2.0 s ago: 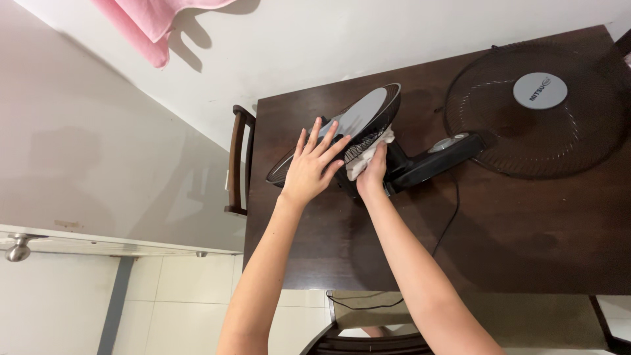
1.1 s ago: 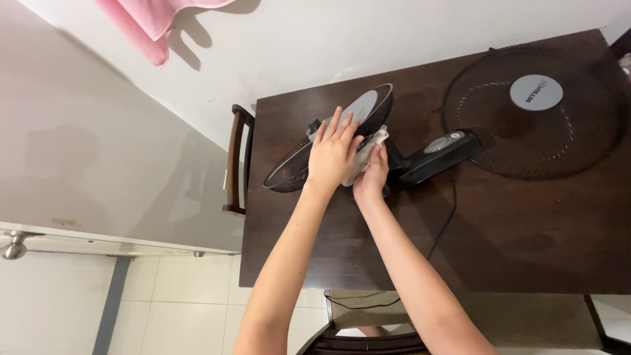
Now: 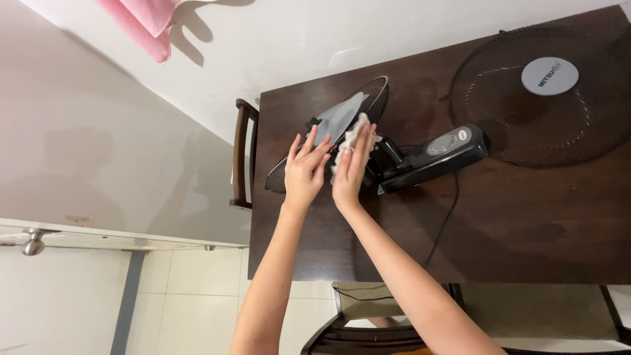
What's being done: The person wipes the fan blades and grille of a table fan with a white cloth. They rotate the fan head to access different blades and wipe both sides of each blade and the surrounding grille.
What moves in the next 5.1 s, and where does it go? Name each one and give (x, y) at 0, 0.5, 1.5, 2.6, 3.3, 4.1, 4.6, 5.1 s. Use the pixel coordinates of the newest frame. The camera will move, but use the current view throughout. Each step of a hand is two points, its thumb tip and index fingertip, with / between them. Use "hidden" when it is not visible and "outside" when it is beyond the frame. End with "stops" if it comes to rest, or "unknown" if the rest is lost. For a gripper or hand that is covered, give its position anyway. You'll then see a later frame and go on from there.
white cloth: (355, 144) (353, 161) (354, 159) (357, 172) (358, 168) (357, 138) (366, 148) (363, 159)
left hand: (327, 154)/(330, 147) (327, 155)/(332, 147) (346, 137)/(343, 129) (344, 152)/(342, 146) (341, 150)/(346, 136) stops
right hand: (348, 150)/(365, 127) (364, 151)/(363, 138) (366, 148)/(361, 136) (370, 160)/(371, 147) (364, 159)/(370, 145) (349, 147)/(359, 123) (372, 143)/(387, 126) (379, 142)/(374, 131)

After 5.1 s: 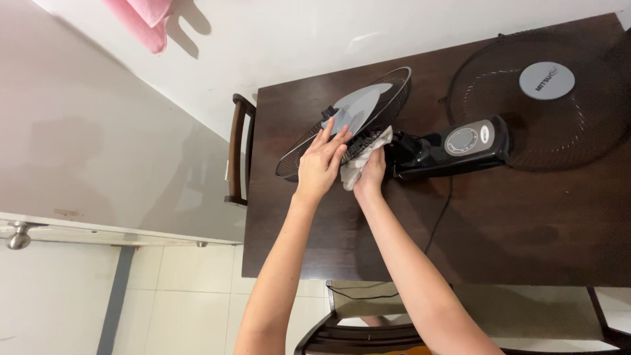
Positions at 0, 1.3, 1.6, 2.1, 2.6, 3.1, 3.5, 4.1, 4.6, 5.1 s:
black table fan with grey blades: (367, 136) (357, 138) stops
white cloth: (363, 158) (369, 140) (381, 123) (371, 122) (376, 138) (368, 154) (371, 154) (412, 113) (394, 126) (391, 138)
right hand: (380, 141)/(374, 130) (368, 141)/(376, 125) (393, 122)/(407, 102) (364, 126)/(372, 104) (374, 139)/(386, 121) (381, 138)/(375, 125) (389, 134)/(380, 124) (432, 99)/(428, 84) (391, 116)/(399, 103) (406, 118)/(401, 109)

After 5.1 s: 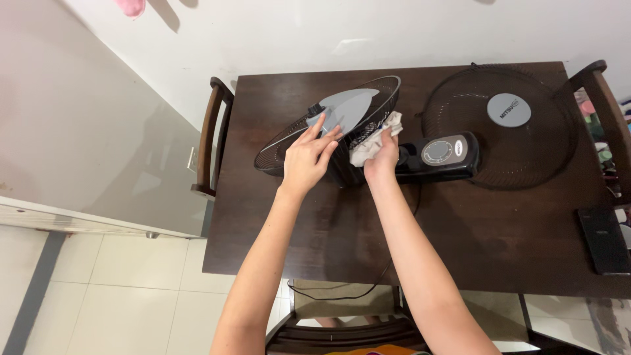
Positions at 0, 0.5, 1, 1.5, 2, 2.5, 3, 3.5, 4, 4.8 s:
white cloth: (375, 140) (380, 131) (376, 108) (378, 113) (378, 114) (370, 145) (372, 159) (385, 107) (369, 143) (388, 128)
left hand: (336, 141)/(340, 129) (333, 143)/(338, 133) (338, 143)/(342, 134) (334, 140)/(340, 130) (334, 138)/(338, 128) (351, 128)/(349, 119) (347, 132)/(346, 122) (345, 133)/(346, 125) stops
right hand: (390, 123)/(386, 115) (388, 122)/(384, 112) (369, 111)/(376, 95) (376, 122)/(379, 106) (376, 125)/(381, 108) (361, 155)/(369, 140) (385, 145)/(386, 137) (375, 119)/(392, 101) (382, 129)/(379, 119) (397, 116)/(399, 104)

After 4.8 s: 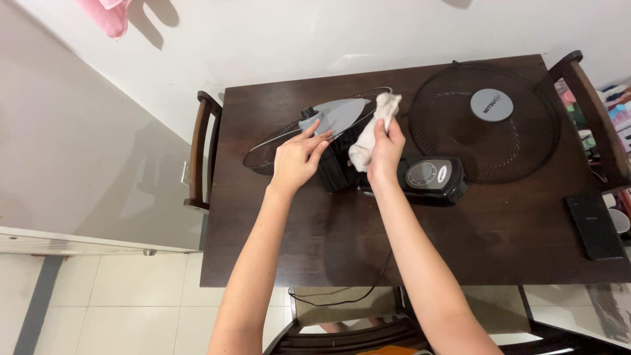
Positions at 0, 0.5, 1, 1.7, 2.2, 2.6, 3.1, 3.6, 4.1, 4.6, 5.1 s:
black table fan with grey blades: (338, 144) (339, 144) (341, 145) (338, 142) (327, 146) stops
white cloth: (374, 131) (378, 105) (383, 112) (379, 121) (351, 147) (339, 155) (328, 164) (366, 140) (333, 144) (340, 150) (351, 152)
left hand: (326, 141)/(330, 134) (324, 140)/(327, 133) (332, 138)/(336, 132) (324, 131)/(324, 119) (293, 116)/(262, 107) (283, 115)/(268, 107) (300, 113)/(270, 101) (300, 119)/(272, 102) (294, 124)/(270, 100) (307, 132)/(272, 100) (304, 137)/(274, 101)
right hand: (381, 119)/(382, 107) (378, 115)/(371, 99) (384, 120)/(382, 109) (383, 125)/(379, 118) (353, 148)/(348, 138) (331, 153)/(331, 144) (318, 159)/(320, 149) (376, 115)/(374, 106) (325, 141)/(321, 127) (329, 147)/(325, 136) (343, 149)/(337, 136)

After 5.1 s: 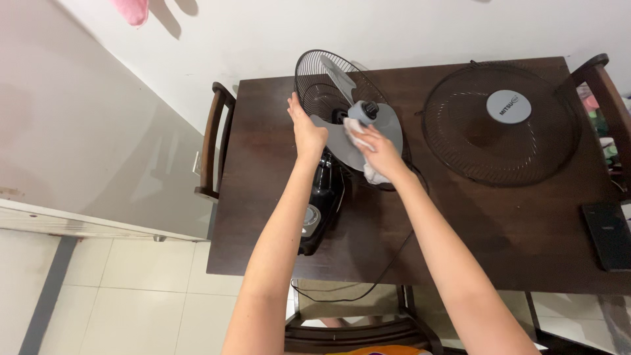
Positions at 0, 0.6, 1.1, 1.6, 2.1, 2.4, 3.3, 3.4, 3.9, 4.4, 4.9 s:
white cloth: (366, 148) (392, 163) (379, 166) (364, 168) (374, 175) (384, 163) (369, 165) (367, 165) (379, 174) (401, 141) (368, 166)
right hand: (357, 144)/(353, 131) (396, 139)/(388, 140) (378, 154)/(375, 139) (356, 164)/(350, 147) (380, 174)/(365, 165) (399, 155)/(387, 144) (358, 165)/(350, 156) (360, 169)/(347, 155) (380, 172)/(369, 164) (417, 130)/(412, 117) (355, 169)/(355, 150)

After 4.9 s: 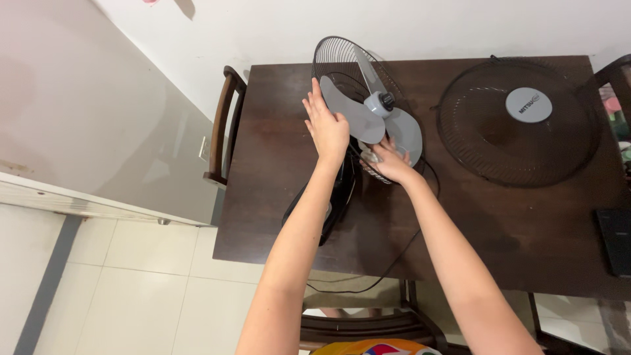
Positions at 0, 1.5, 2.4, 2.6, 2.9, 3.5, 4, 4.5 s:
white cloth: (379, 161) (381, 144) (384, 158) (399, 154) (406, 125) (367, 140) (373, 165) (379, 156)
left hand: (335, 115)/(312, 80) (335, 116)/(312, 80) (338, 113)/(310, 75) (339, 114)/(338, 76) (343, 112)/(350, 96) stops
right hand: (365, 164)/(366, 144) (404, 119)/(381, 113) (399, 135)/(385, 134) (405, 133)/(396, 140) (410, 114)/(412, 112) (379, 150)/(367, 137) (379, 170)/(373, 158) (389, 167)/(379, 153)

